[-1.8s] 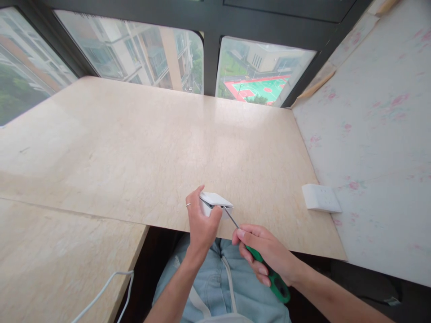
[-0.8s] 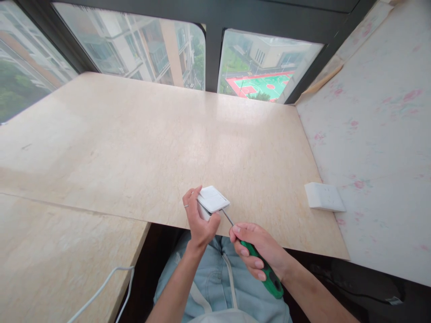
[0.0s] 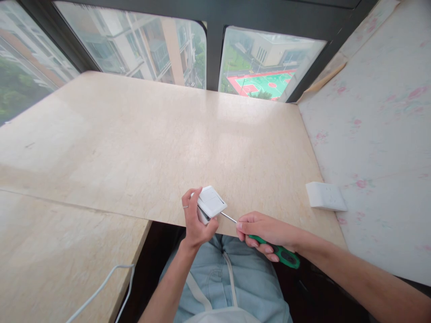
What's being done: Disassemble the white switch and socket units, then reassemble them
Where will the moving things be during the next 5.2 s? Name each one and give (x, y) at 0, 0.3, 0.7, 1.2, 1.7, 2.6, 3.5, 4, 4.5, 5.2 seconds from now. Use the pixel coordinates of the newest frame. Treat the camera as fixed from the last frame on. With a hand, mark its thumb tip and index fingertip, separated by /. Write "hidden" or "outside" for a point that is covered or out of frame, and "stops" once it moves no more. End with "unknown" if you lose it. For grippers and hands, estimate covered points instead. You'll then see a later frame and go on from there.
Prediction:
green-handled screwdriver: (261, 240) (262, 235) (261, 233) (232, 245) (237, 245) (253, 235) (235, 239) (241, 237) (246, 233) (249, 231)
switch base with dark mechanism: (210, 207) (210, 207) (206, 206) (204, 202) (203, 203) stops
white square switch frame: (211, 201) (210, 201) (206, 201) (204, 194) (203, 197) stops
left hand: (211, 216)/(203, 189) (210, 215)/(200, 188) (206, 215)/(198, 189) (203, 205)/(193, 187) (206, 208)/(196, 189) (208, 209)/(200, 188) (206, 209)/(194, 190) stops
right hand: (234, 228)/(241, 238) (234, 227)/(243, 235) (233, 225)/(244, 235) (218, 220)/(221, 236) (220, 220)/(225, 235) (226, 219)/(235, 228) (220, 218)/(223, 230) (216, 218)/(226, 229) (219, 217)/(231, 226) (220, 217)/(233, 225)

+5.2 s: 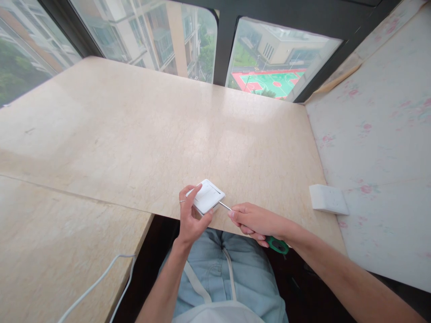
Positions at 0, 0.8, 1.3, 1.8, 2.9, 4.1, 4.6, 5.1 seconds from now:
green-handled screwdriver: (253, 230) (258, 226) (261, 223) (262, 221) (250, 236) (233, 211) (232, 209) (265, 224)
switch base with dark mechanism: (205, 200) (206, 201) (208, 200) (208, 200) (212, 202) (220, 201) (217, 211) (219, 208)
white square switch frame: (206, 196) (207, 197) (208, 197) (209, 197) (212, 196) (220, 196) stops
left hand: (209, 208)/(202, 186) (210, 209)/(211, 199) (211, 210)/(212, 199) (212, 210)/(212, 199) (214, 209)/(214, 199) (225, 209)/(232, 196) (218, 207)/(233, 196) (218, 208)/(225, 200)
right hand: (225, 214)/(237, 223) (227, 214)/(241, 221) (230, 214)/(244, 220) (233, 212)/(246, 218) (227, 216)/(237, 229) (234, 214)/(240, 225) (235, 213)/(243, 222) (249, 219)/(257, 232)

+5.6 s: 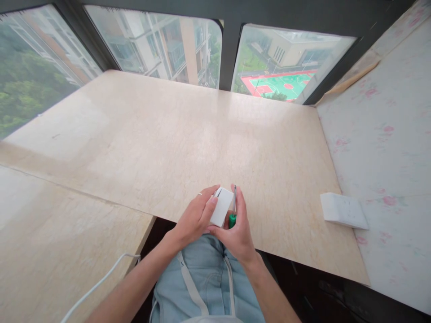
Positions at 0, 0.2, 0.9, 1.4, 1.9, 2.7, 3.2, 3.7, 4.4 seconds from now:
green-handled screwdriver: (233, 215) (236, 215) (252, 229) (250, 226) (255, 240) (255, 235) (251, 209) (245, 210) (249, 226)
switch base with dark mechanism: (222, 207) (223, 209) (231, 225) (234, 221) (241, 223) (227, 216) (224, 215) (225, 220) (227, 246)
white square switch frame: (217, 199) (218, 199) (221, 224) (224, 220) (235, 222) (225, 207) (224, 205) (224, 209) (233, 234)
left hand: (215, 198)/(220, 187) (218, 200)/(225, 190) (227, 215)/(237, 214) (229, 209)/(241, 204) (235, 250)/(225, 197) (224, 227)/(213, 191) (221, 224)/(213, 184) (227, 225)/(214, 188) (226, 248)/(232, 199)
right hand: (205, 227)/(235, 187) (210, 227)/(228, 187) (221, 249)/(233, 202) (223, 240)/(234, 199) (248, 221)/(246, 199) (247, 214)/(242, 202) (234, 221)/(222, 194) (227, 226)/(219, 211) (238, 254)/(216, 228)

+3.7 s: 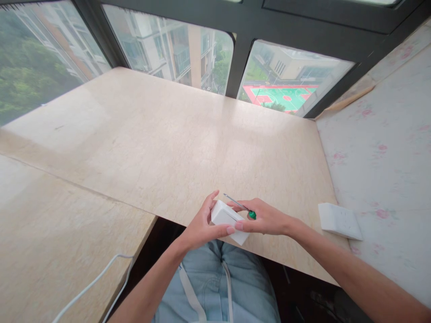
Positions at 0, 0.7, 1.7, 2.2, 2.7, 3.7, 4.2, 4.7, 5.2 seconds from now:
green-handled screwdriver: (251, 214) (254, 231) (251, 221) (251, 217) (254, 211) (254, 218) (261, 222) (255, 225) (240, 225)
switch base with dark mechanism: (230, 223) (232, 249) (232, 238) (232, 232) (224, 223) (227, 218) (231, 223) (232, 221) (230, 219)
white square switch frame: (229, 213) (239, 237) (237, 228) (235, 222) (225, 211) (234, 213) (238, 220) (238, 217) (245, 211)
left hand: (233, 228)/(219, 191) (232, 251)/(236, 203) (233, 238)/(231, 200) (229, 227)/(233, 205) (223, 215)/(223, 198) (234, 227)/(225, 187) (241, 237)/(232, 191) (239, 230)/(228, 189) (238, 226)/(230, 189)
right hand: (233, 229)/(223, 214) (244, 257)/(221, 230) (245, 241)/(229, 231) (243, 237)/(230, 227) (234, 225)/(224, 205) (239, 225)/(222, 206) (248, 226)/(230, 223) (247, 229)/(224, 210) (244, 227)/(225, 205)

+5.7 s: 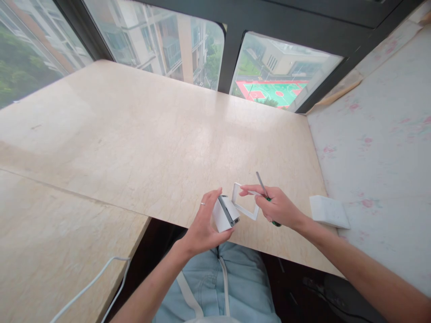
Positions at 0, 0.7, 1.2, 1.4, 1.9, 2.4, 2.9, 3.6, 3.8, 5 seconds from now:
green-handled screwdriver: (268, 198) (256, 186) (239, 180) (243, 178) (250, 200) (246, 198) (244, 194) (257, 194) (256, 201) (227, 196)
switch base with dark mechanism: (225, 214) (209, 199) (207, 200) (206, 199) (206, 199) (210, 198) (210, 198) (211, 198) (211, 198) (208, 200)
white square switch frame: (246, 201) (235, 176) (219, 171) stops
left hand: (231, 227)/(222, 188) (205, 214)/(198, 181) (202, 217)/(196, 181) (197, 207)/(191, 181) (207, 213)/(198, 181) (222, 215)/(217, 183) (223, 212)/(217, 185) (223, 210)/(219, 186) (224, 210)/(219, 185) (206, 202)/(197, 180)
right hand: (254, 199)/(239, 190) (245, 173)/(246, 171) (230, 165)/(230, 163) (232, 163)/(232, 162) (232, 199)/(231, 194) (254, 203)/(239, 198) (255, 200)/(242, 202) (249, 202)/(242, 204) (250, 205)/(239, 203) (239, 200)/(232, 204)

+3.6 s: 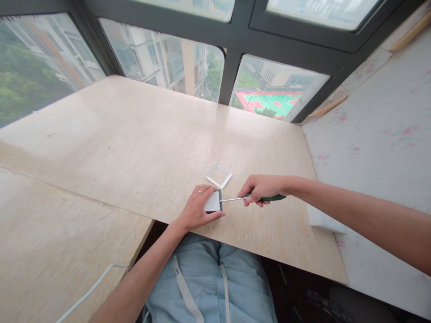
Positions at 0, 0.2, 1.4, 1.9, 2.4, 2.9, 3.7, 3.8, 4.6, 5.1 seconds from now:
green-handled screwdriver: (256, 197) (255, 204) (228, 199) (244, 203) (251, 201) (223, 204) (231, 179) (231, 177) (214, 173) (227, 167)
switch base with dark mechanism: (213, 201) (212, 202) (210, 203) (210, 204) (210, 205) (209, 204) (194, 197) (194, 197) (196, 196) (203, 193)
white square switch frame: (219, 176) (219, 176) (219, 176) (219, 176) (219, 176) (219, 176) (217, 174) (217, 174) (164, 156) (164, 156)
white switch rocker cover: (209, 204) (209, 204) (205, 199) (205, 202) (171, 183) (162, 175) (143, 172) stops
white switch rocker cover: (216, 201) (216, 201) hidden hidden hidden hidden (133, 177) (132, 177) (129, 178) (129, 178)
left hand: (224, 213)/(220, 190) (224, 212)/(220, 189) (208, 205)/(199, 184) (215, 216)/(209, 191) (185, 185)/(174, 177) (172, 180)/(159, 169) (143, 178)/(136, 171) (155, 179)/(149, 169) (178, 202)/(171, 173) (206, 211)/(189, 171)
right hand: (249, 205)/(242, 206) (249, 207)/(239, 206) (239, 203)/(233, 207) (235, 209)/(224, 206) (237, 203)/(232, 195) (216, 220)/(207, 190) unknown

